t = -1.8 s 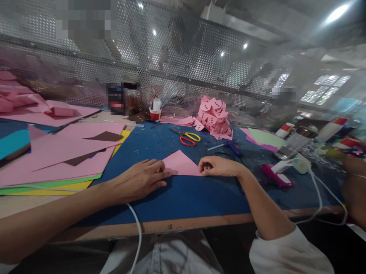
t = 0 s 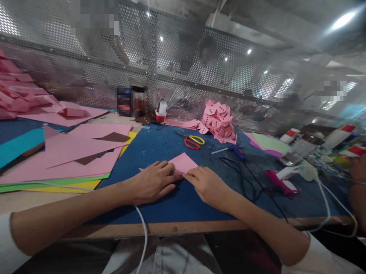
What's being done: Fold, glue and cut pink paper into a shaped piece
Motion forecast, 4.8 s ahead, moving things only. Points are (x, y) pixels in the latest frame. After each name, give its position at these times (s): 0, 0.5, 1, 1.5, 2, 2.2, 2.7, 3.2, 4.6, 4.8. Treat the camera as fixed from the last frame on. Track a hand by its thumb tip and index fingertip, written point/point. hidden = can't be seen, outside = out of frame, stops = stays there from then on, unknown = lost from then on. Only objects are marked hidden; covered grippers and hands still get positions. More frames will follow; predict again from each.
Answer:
left hand: (175, 186)/(184, 179) (173, 184)/(182, 178) (170, 182)/(175, 179) (166, 179)/(164, 181) (160, 176)/(154, 181) (156, 176)/(150, 182) (150, 168)/(144, 174) (162, 172)/(163, 175) stops
right hand: (194, 183)/(183, 177) (197, 183)/(188, 178) (202, 184)/(193, 179) (207, 183)/(199, 180) (212, 180)/(206, 182) (213, 180)/(206, 182) (213, 180)/(206, 182) (205, 177)/(204, 179) (191, 175)/(193, 179) (192, 174)/(195, 177)

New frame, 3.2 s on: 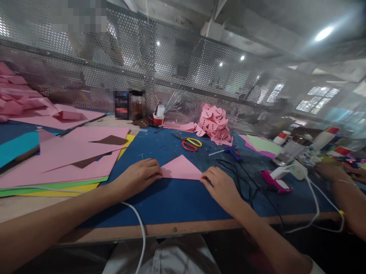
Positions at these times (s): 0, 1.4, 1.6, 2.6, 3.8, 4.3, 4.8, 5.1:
left hand: (161, 174)/(162, 177) (163, 175)/(163, 178) (164, 174)/(163, 176) (162, 173)/(160, 174) (154, 173)/(163, 176) (155, 173)/(164, 178) (159, 180)/(168, 180) (165, 185)/(169, 181)
right hand: (203, 178)/(202, 180) (189, 176)/(191, 180) (190, 175)/(193, 178) (192, 175)/(195, 176) (202, 176)/(194, 175) stops

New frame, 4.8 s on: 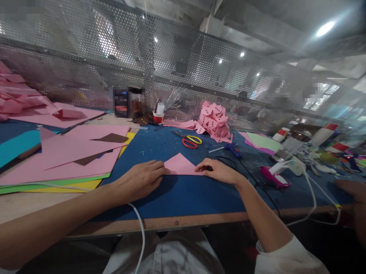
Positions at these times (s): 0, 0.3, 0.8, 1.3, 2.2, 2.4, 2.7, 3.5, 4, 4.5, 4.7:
left hand: (161, 176)/(169, 176) (166, 181)/(170, 177) (169, 183)/(176, 175) (169, 185)/(174, 176) (171, 185)/(172, 177) (169, 184)/(170, 178) (168, 183)/(171, 177) (162, 178)/(159, 179) (152, 176)/(149, 178) (152, 173)/(150, 175) (158, 174)/(158, 174)
right hand: (204, 172)/(195, 171) (204, 173)/(195, 171) (204, 172)/(195, 172) (182, 176)/(179, 174) (189, 178)/(181, 176) (190, 178)/(183, 177) (194, 179)/(186, 177) (207, 176)/(197, 176) (207, 176)/(198, 176) (199, 173)/(197, 174) (198, 173)/(196, 174)

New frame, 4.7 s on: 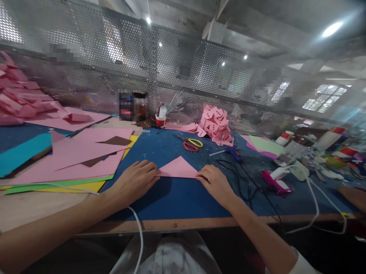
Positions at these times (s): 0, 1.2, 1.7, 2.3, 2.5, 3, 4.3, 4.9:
left hand: (158, 176)/(158, 176) (166, 172)/(165, 173) (167, 173)/(174, 176) (166, 176)/(172, 179) (166, 176)/(173, 179) (165, 178)/(176, 179) (167, 186)/(170, 180) (157, 186)/(160, 181)
right hand: (197, 177)/(196, 178) (199, 175)/(199, 177) (202, 174)/(199, 176) (183, 181)/(179, 179) (182, 180)/(178, 178) (184, 182)/(176, 180) (196, 183)/(187, 180) (207, 180)/(198, 179)

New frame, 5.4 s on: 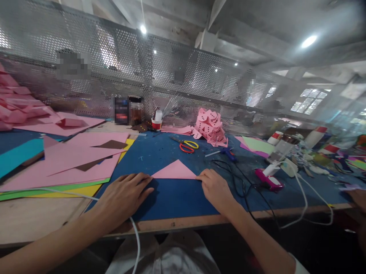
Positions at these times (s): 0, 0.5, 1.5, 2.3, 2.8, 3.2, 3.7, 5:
pink paper triangle: (177, 171) (177, 171) (177, 171) (178, 169) (177, 168) (170, 171) (160, 176) (163, 176)
blue hot glue gun: (228, 154) (228, 154) (228, 154) (228, 154) (228, 154) (226, 151) (226, 152) (185, 154)
left hand: (150, 188)/(153, 180) (149, 187)/(152, 181) (151, 184)/(153, 183) (158, 174)/(156, 178) (160, 171)/(158, 175) (156, 157)/(157, 156) (163, 158)/(161, 155) (155, 175)/(149, 178)
right hand: (205, 180)/(195, 179) (196, 178)/(196, 180) (189, 178)/(190, 179) (190, 177)/(191, 180) (189, 178)/(190, 179) (226, 153)/(228, 151) (229, 156)/(231, 152) (180, 161)/(181, 164)

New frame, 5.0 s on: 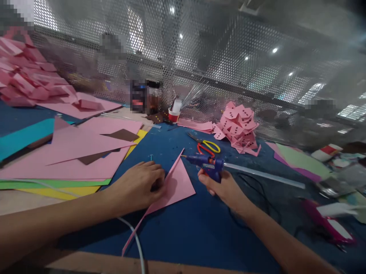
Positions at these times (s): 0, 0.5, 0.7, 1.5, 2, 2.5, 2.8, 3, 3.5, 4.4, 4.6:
blue hot glue gun: (207, 164) (198, 175) (196, 178) (192, 186) (191, 188) (191, 189) (191, 187) (191, 186) (193, 181) (195, 172) (196, 171)
left hand: (165, 185)/(157, 188) (166, 190)/(159, 187) (165, 190)/(159, 187) (166, 199)/(158, 188) stops
right hand: (199, 174)/(199, 176) (193, 185)/(190, 181) (191, 189)/(189, 181) (188, 197)/(184, 185) (188, 200)/(184, 187) (187, 200)/(182, 188) (187, 198)/(183, 188) (187, 196)/(183, 186) (188, 190)/(188, 182) (191, 180)/(190, 173) (191, 179)/(192, 174)

